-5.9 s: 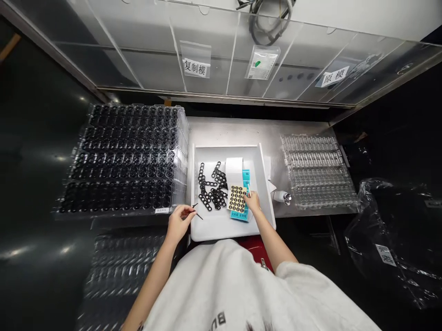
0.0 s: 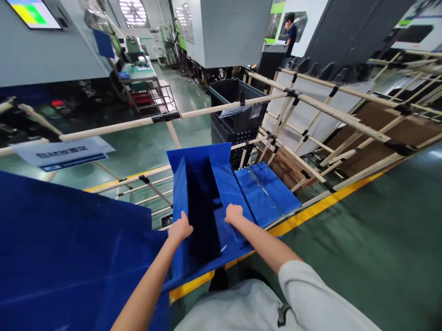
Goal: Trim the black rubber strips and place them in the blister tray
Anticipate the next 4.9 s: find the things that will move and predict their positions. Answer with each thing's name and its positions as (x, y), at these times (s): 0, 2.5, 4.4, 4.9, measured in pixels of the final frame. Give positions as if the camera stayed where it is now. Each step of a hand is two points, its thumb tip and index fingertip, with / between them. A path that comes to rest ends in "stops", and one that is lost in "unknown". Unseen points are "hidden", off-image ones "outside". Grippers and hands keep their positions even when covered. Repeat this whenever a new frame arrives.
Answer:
blue corrugated plastic box: (204, 211) outside (341, 241) (341, 241)
brown cardboard sheet: hidden hidden (320, 171) (357, 181)
left hand: (187, 223)/(182, 213) (408, 253)/(392, 246) unknown
right hand: (222, 212)/(225, 209) outside (328, 181)/(324, 181) (362, 196)/(361, 193)

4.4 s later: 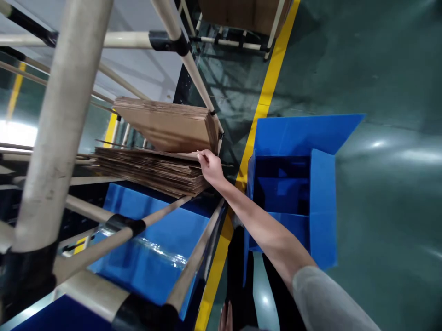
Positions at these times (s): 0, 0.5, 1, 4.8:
brown cardboard sheet: (155, 154) (213, 201) (310, 290) hidden
right hand: (198, 155)/(194, 158) (252, 262)/(239, 259) outside (349, 237)/(351, 227)

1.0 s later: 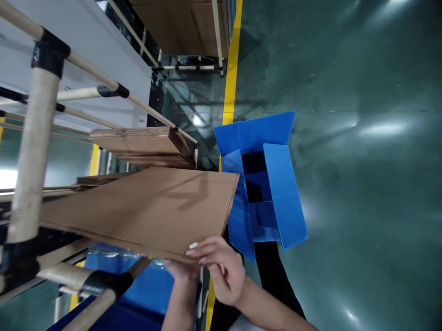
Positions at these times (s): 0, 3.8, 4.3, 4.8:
blue corrugated plastic box: (261, 184) (264, 175) (267, 173) (254, 190)
right hand: (211, 266)/(199, 263) (302, 208)/(305, 200) (303, 215)/(305, 218) (327, 283)/(317, 256)

